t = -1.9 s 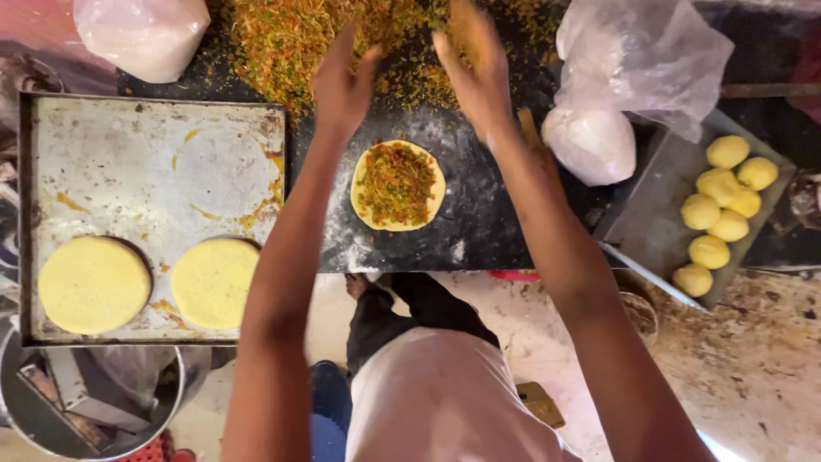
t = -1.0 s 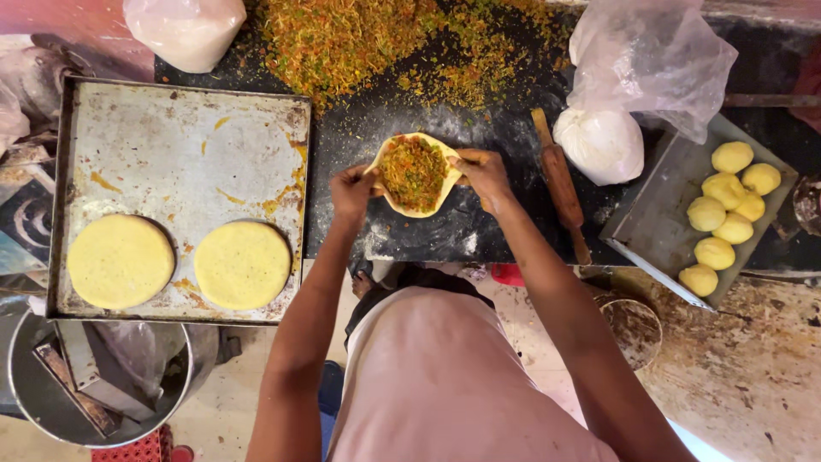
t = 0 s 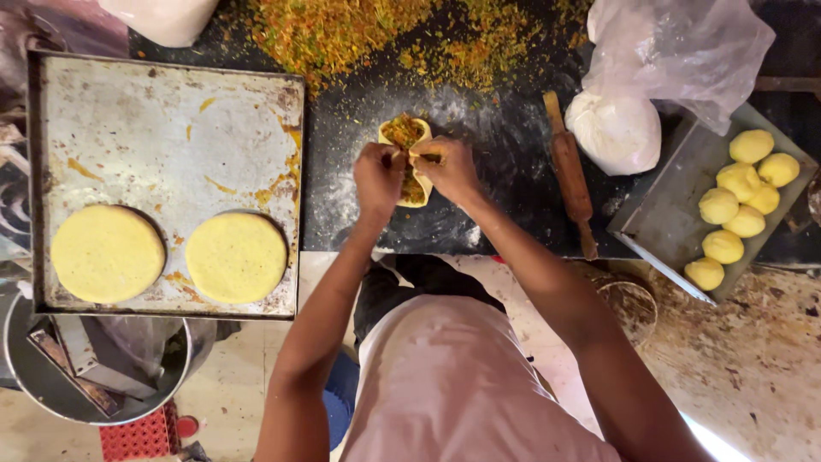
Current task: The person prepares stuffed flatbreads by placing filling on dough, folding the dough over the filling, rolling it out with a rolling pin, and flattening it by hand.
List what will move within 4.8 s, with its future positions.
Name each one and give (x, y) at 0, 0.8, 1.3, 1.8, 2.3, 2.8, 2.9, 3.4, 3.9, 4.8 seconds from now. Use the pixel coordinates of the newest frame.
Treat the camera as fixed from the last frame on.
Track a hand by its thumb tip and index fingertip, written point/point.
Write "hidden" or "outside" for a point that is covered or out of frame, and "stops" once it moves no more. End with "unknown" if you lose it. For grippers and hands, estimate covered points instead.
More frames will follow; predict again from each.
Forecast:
stuffed yellow flatbread dough: (407, 160) (414, 145) (413, 139) (413, 138) (420, 148) (424, 156) (421, 159) (421, 159) (420, 164) (406, 164)
left hand: (399, 155)/(395, 154) (410, 143)/(408, 133) (408, 142)/(403, 136) (408, 137)/(402, 129) (410, 146)/(408, 135) (416, 151)/(402, 116) (416, 150)/(413, 128) (412, 150)/(412, 133) (413, 143)/(412, 133) (393, 148)/(409, 121)
right hand: (416, 159)/(415, 150) (406, 114)/(392, 102) (425, 121)/(405, 128) (422, 121)/(402, 127) (426, 118)/(419, 112) (426, 131)/(417, 131) (428, 140)/(413, 139) (438, 140)/(432, 124) (428, 145)/(419, 142) (407, 147)/(407, 139)

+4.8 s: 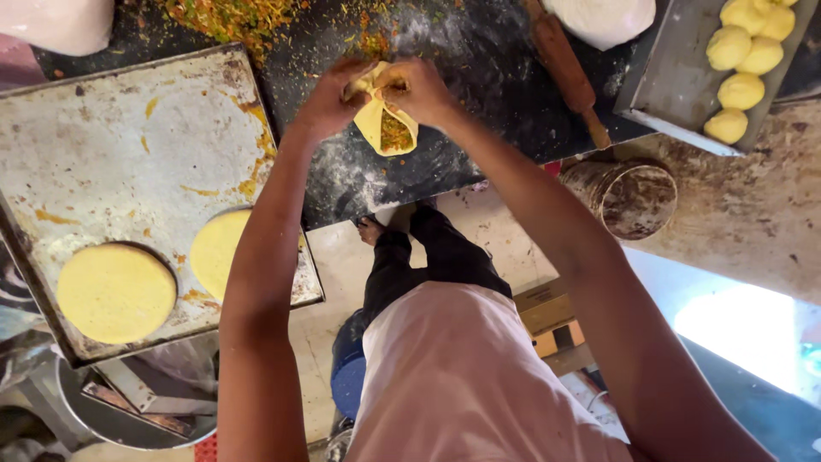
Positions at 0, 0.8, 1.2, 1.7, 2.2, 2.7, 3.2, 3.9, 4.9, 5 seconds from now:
stuffed yellow flatbread dough: (385, 113) (395, 118) (398, 122) (407, 123) (408, 123) (404, 123) (393, 120) (393, 122) (277, 182) (283, 195)
left hand: (368, 98)/(377, 63) (378, 131)/(373, 98) (384, 133)/(376, 95) (397, 128)/(406, 100) (398, 126)/(407, 104) (396, 122)/(401, 88) (364, 105)/(335, 72) (331, 129)/(335, 89) (241, 189)/(256, 151) (230, 196)/(255, 150)
right hand: (382, 94)/(380, 85) (398, 146)/(401, 112) (415, 93)/(409, 77) (435, 133)/(413, 116) (427, 131)/(428, 115) (415, 121)/(409, 107) (395, 134)/(397, 106) (396, 122)/(385, 115) (377, 55)/(380, 34) (378, 25)/(376, 11)

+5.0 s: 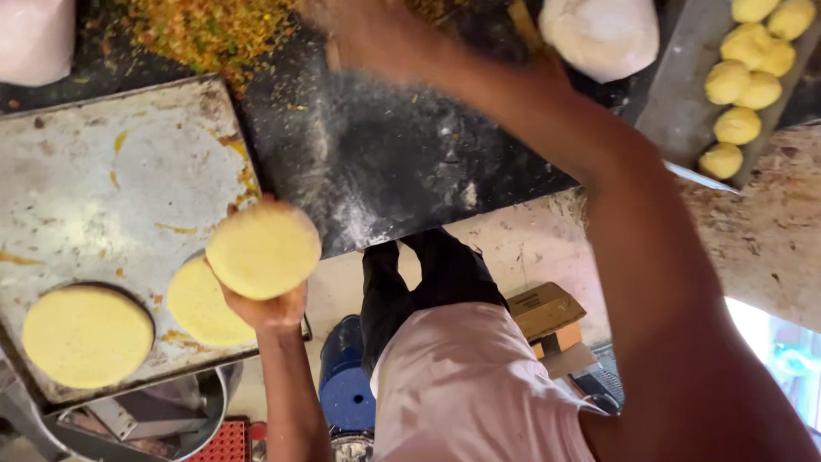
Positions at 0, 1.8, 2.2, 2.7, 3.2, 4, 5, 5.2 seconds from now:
stuffed yellow flatbread dough: (263, 250) (354, 164) (345, 163) (332, 181) (354, 154) (424, 130) (394, 111) (403, 116)
left hand: (209, 260)/(231, 208) (299, 161)/(322, 123) (288, 161)/(313, 122) (269, 176)/(305, 133) (304, 158)/(339, 128) (365, 158)/(370, 136) (328, 147)/(339, 113) (335, 150)/(351, 110)

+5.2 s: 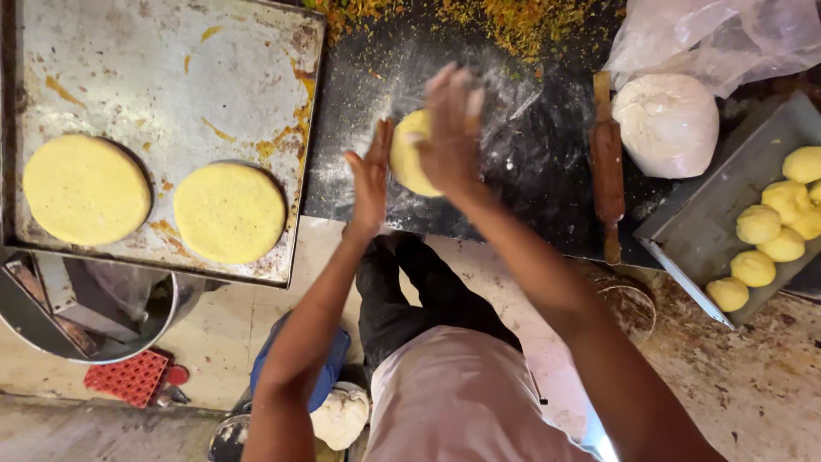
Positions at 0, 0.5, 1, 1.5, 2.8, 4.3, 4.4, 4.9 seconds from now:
stuffed yellow flatbread dough: (422, 154) (417, 152) (419, 141) (418, 132) (415, 144) (418, 133) (423, 136) (425, 130)
left hand: (341, 154)/(376, 121) (333, 188)/(364, 163) (319, 125)/(367, 108) (329, 86)/(383, 71) (319, 141)/(364, 119) (324, 138)/(356, 100) (332, 155)/(356, 112) (358, 162)/(362, 121)
right hand: (419, 133)/(438, 85) (393, 111)/(403, 69) (441, 82)/(479, 29) (451, 129)/(468, 92) (386, 103)/(406, 43) (409, 110)/(423, 60) (389, 120)/(394, 68) (378, 88)/(383, 45)

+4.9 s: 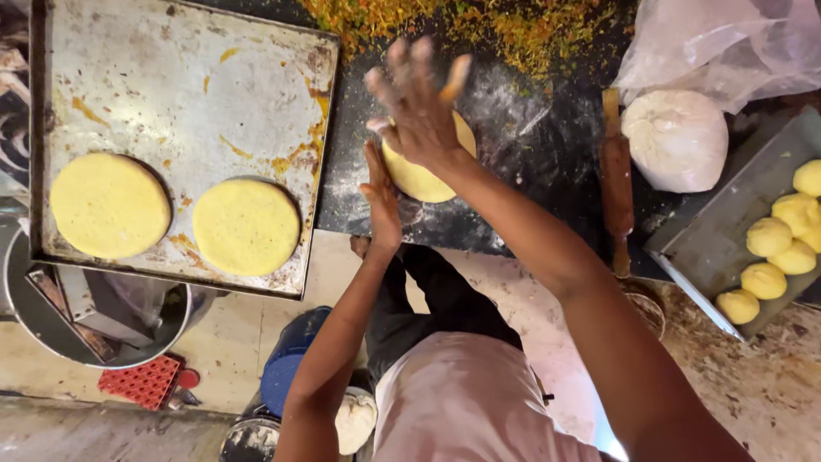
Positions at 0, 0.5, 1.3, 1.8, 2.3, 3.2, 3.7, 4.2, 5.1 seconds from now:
stuffed yellow flatbread dough: (428, 157) (423, 171) (418, 159) (416, 169) (418, 151) (418, 166) (419, 165) (421, 168) (404, 163)
left hand: (363, 190)/(366, 149) (368, 225)/(383, 199) (332, 185)/(365, 148) (319, 174)/(364, 143) (318, 190)/(353, 153) (311, 206)/(349, 163) (333, 227)/(361, 186) (331, 234)/(364, 200) (354, 267)/(337, 259)
right hand: (381, 117)/(386, 76) (405, 139)/(400, 106) (453, 139)/(463, 104) (389, 121)/(402, 69) (374, 148)/(381, 101) (393, 151)/(406, 107) (365, 80)/(379, 37) (368, 165)/(375, 121) (398, 165)/(391, 141)

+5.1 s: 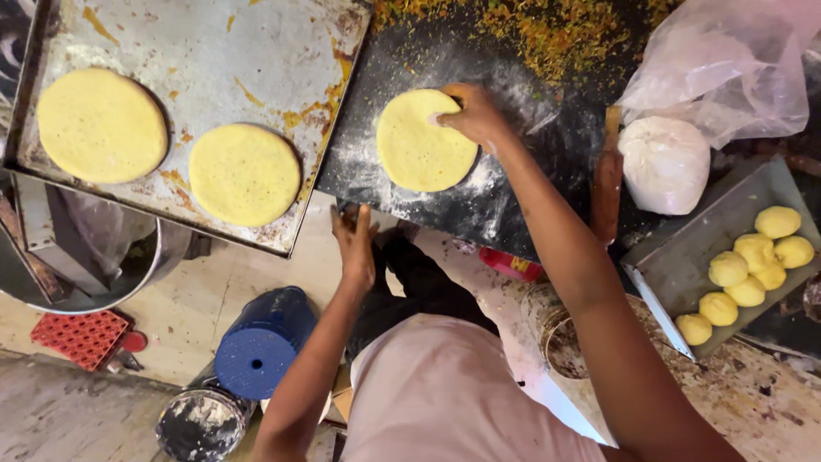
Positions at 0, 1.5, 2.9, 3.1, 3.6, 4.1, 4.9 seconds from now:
stuffed yellow flatbread dough: (426, 140) (297, 39) stops
yellow dough ball: (727, 268) (727, 268) (544, 191) (492, 181) (489, 166) (470, 167) (470, 167)
wooden rolling pin: (605, 195) (605, 195) (493, 145) (460, 139) (463, 136) (498, 168) (458, 211)
left hand: (365, 213)/(346, 204) (351, 111)/(346, 65) (487, 163)/(475, 136) (455, 158)/(440, 127) (447, 163)/(434, 127) (464, 171)/(470, 142) (428, 213)/(433, 187)
right hand: (435, 128)/(435, 105) (472, 168)/(489, 169) (557, 212)/(571, 185) (493, 198)/(519, 160) (472, 194)/(513, 155) (542, 160)/(546, 148) (504, 202)/(519, 192)

